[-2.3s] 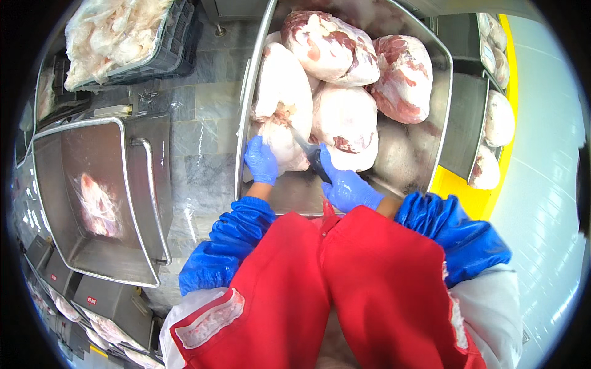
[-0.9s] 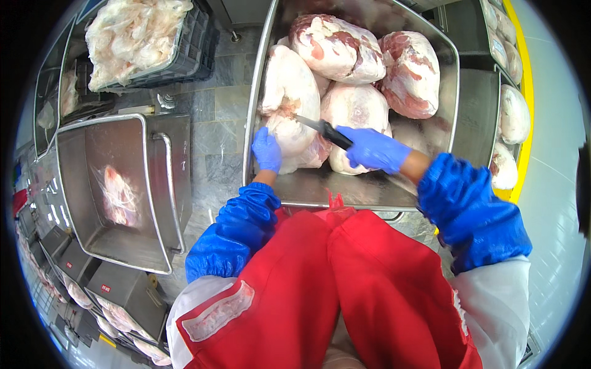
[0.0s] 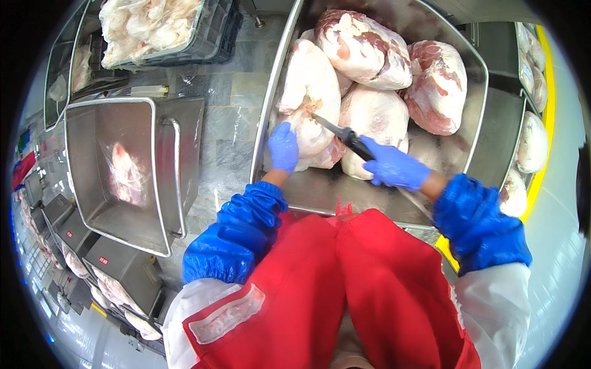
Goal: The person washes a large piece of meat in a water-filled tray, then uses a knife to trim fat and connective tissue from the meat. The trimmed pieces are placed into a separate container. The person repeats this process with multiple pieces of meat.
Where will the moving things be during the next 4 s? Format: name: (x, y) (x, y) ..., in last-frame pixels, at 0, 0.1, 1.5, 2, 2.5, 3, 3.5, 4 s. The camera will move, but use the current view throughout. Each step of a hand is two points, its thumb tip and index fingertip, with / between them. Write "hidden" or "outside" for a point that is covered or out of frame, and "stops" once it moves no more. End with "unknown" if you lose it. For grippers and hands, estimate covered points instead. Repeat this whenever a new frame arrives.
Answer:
black-handled knife: (345, 136) (335, 143) (331, 144) (324, 146) (327, 148) (316, 149) (335, 156) (314, 152)
left hand: (287, 132)/(290, 133) (287, 134)/(288, 134) (281, 136)/(276, 124) (278, 137)/(272, 123) (282, 138)/(277, 124) (279, 138)/(272, 126) (280, 136)/(275, 122) (282, 132)/(280, 122)
right hand: (366, 169)/(360, 139) (349, 171)/(350, 146) (339, 172)/(339, 152) (331, 173)/(336, 155) (331, 172)/(330, 166) (318, 173)/(324, 167) (337, 185)/(337, 183) (313, 179)/(319, 174)

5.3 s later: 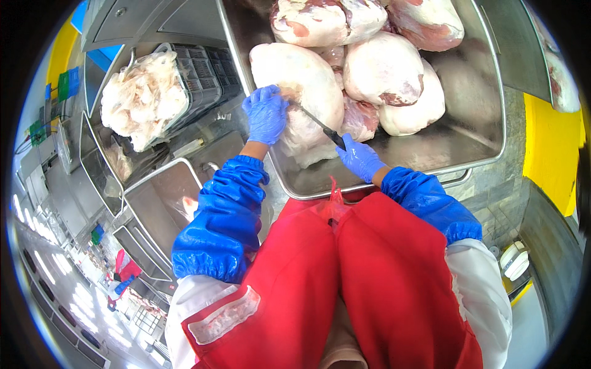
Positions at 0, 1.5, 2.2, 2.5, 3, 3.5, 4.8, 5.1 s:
black-handled knife: (329, 132) (315, 99) (338, 87) (333, 88) (353, 75) (312, 70) (319, 72) (299, 74)
large fatty meat piece in plastic wrap: (300, 99) (302, 96) (304, 92) (302, 90) (302, 86) (305, 85) (311, 85) (307, 87)
left hand: (285, 105)/(281, 99) (296, 130)/(287, 125) (299, 125)/(297, 124) (294, 124)/(289, 120) (314, 107)/(306, 111) (300, 114)/(299, 110) (304, 111)/(305, 110) (296, 115)/(302, 108)
right hand: (339, 151)/(347, 145) (343, 107)/(344, 98) (363, 86)/(360, 80) (352, 88)/(350, 82) (367, 75)/(368, 68) (326, 53)/(328, 54) (346, 59)/(336, 53) (316, 58)/(312, 59)

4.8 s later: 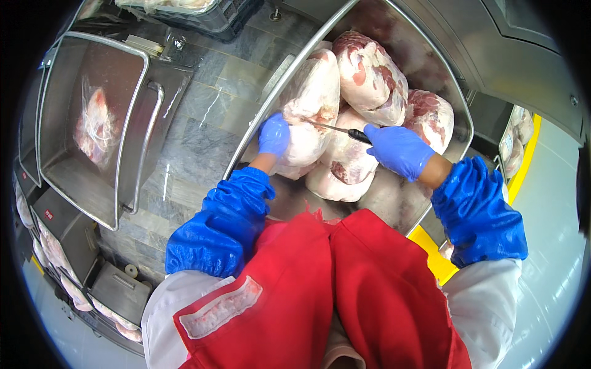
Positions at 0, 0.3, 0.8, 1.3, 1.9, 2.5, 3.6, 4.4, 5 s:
black-handled knife: (351, 133) (343, 122) (335, 134) (366, 131) (348, 149) (347, 178) (355, 159) (373, 122) (385, 87)
large fatty meat piece in plastic wrap: (308, 113) (308, 113) (306, 116) (323, 115) (319, 110) (317, 110) (322, 109) (324, 108) (320, 105)
left hand: (282, 125)/(282, 123) (277, 124)/(286, 123) (276, 128)/(285, 129) (303, 124)/(313, 125) (284, 116)/(296, 113) (285, 111)/(284, 112) (285, 104)/(285, 115) (303, 101)/(304, 103) (341, 117)/(341, 113)
right hand: (378, 149)/(377, 139) (369, 130)/(364, 126) (344, 143)/(349, 139) (382, 140)/(388, 136) (381, 178)/(378, 145) (355, 208)/(363, 182) (384, 199)/(368, 167) (357, 168)/(371, 149) (363, 121)/(365, 113)

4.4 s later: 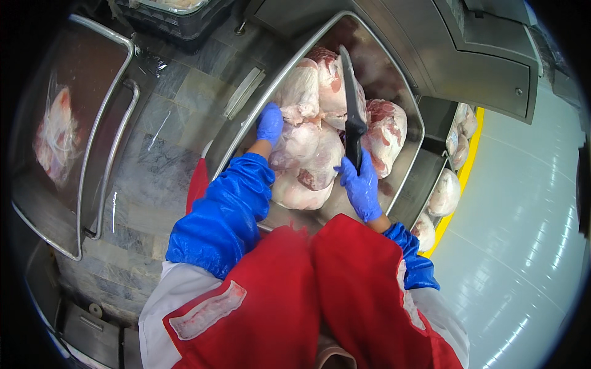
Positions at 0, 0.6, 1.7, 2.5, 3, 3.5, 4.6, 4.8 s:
black-handled knife: (355, 123) (366, 93) (321, 131) (327, 131) (340, 146) (317, 126) (367, 148) (374, 154)
left hand: (277, 109)/(278, 112) (315, 123)/(315, 120) (268, 96)/(272, 97) (285, 101)/(287, 105) (313, 101)/(311, 102) (284, 99)/(281, 101) (300, 123)/(298, 116) (310, 119)/(304, 116)
right hand: (344, 164)/(352, 147) (348, 122)/(346, 116) (355, 152)/(333, 123) (351, 156)/(336, 124) (368, 172)/(356, 137) (345, 148)/(321, 118) (398, 180)/(380, 146) (394, 186)/(387, 152)

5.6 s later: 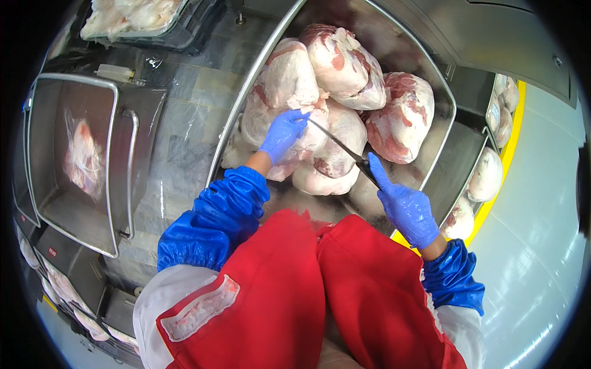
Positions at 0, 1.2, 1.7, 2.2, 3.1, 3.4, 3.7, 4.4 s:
black-handled knife: (360, 161) (349, 118) (354, 90) (351, 119) (334, 168) (329, 206) (353, 206) (348, 195)
large fatty meat piece in plastic wrap: (289, 106) (295, 108) (298, 106) (293, 108) (296, 107) (295, 106) (290, 113) (295, 137)
left hand: (306, 121)/(308, 119) (279, 139)/(272, 129) (280, 141)/(273, 131) (277, 139)/(270, 129) (273, 123)/(271, 102) (266, 117)/(263, 119) (272, 136)/(270, 140) (276, 128)/(274, 138)
right hand: (389, 194)/(376, 159) (382, 128)/(359, 114) (390, 85)/(359, 86) (366, 139)/(356, 111) (360, 208)/(353, 167) (349, 240)/(348, 206) (360, 243)/(369, 213) (345, 234)/(358, 203)

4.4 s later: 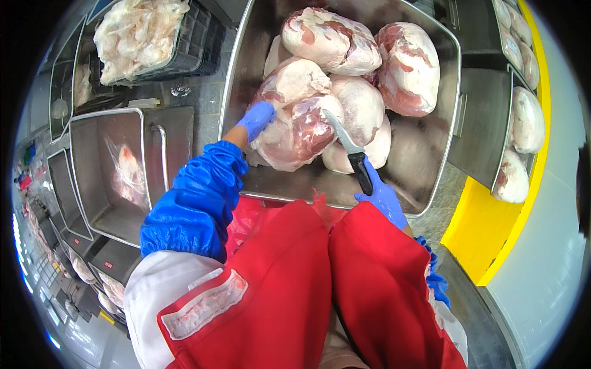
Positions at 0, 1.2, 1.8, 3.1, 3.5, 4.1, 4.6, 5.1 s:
black-handled knife: (354, 151) (325, 96) (316, 81) (321, 95) (332, 132) (328, 101) (337, 127) (323, 140)
left hand: (273, 107)/(273, 116) (300, 105)/(300, 106) (302, 108)/(300, 109) (297, 108)/(296, 109) (290, 113)/(290, 111) (298, 113)/(294, 115) (297, 118)/(294, 120) (290, 114)/(288, 113)
right hand: (361, 195)/(368, 158) (348, 103)/(341, 93) (331, 78)/(334, 80) (338, 102)/(337, 95) (345, 166)/(345, 134) (349, 114)/(343, 112) (352, 152)/(348, 125) (329, 162)/(335, 141)

